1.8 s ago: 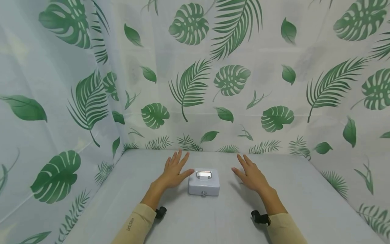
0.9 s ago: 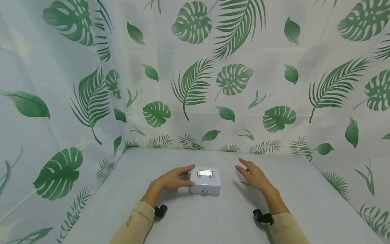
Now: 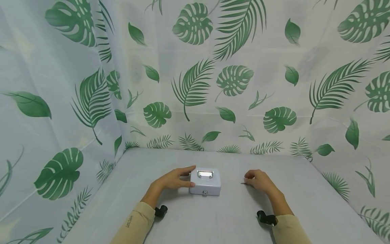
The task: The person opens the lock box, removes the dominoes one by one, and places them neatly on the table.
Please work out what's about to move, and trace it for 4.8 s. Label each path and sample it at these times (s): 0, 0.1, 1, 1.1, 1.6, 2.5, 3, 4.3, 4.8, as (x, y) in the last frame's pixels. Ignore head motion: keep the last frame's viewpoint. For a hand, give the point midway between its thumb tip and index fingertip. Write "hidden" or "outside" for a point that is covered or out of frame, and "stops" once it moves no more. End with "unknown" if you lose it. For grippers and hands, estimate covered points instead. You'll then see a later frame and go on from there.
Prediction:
small silver keys on a ring: (244, 183) (244, 182) (245, 183) (244, 182) (244, 180) (243, 179) (243, 178) (229, 175) (224, 177)
right hand: (251, 179) (252, 181) (253, 183) (253, 183) (252, 181) (248, 178) (244, 171) (230, 172) (226, 174)

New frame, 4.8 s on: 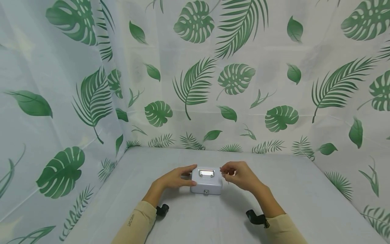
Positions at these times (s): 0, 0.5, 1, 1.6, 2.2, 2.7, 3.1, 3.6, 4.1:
small silver keys on a ring: (225, 176) (219, 177) (215, 180) (213, 183) (210, 187) (209, 191) (208, 193) stops
right hand: (228, 174) (225, 178) (221, 182) (219, 186) (217, 188) (216, 193) (216, 195) (215, 197) (216, 198)

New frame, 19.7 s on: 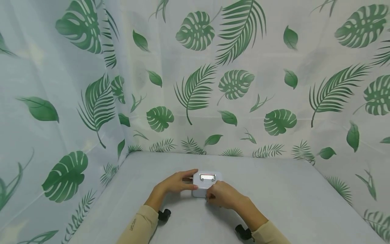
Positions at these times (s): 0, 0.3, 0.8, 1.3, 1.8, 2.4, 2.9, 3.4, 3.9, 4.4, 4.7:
left hand: (205, 178) (205, 177) (205, 178) (205, 179) (205, 179) (204, 179) (205, 179) (205, 187) (203, 190) stops
right hand: (215, 201) (216, 201) (216, 202) (216, 205) (216, 205) (213, 195) (215, 186) (218, 191) (220, 191) (223, 191) (224, 192)

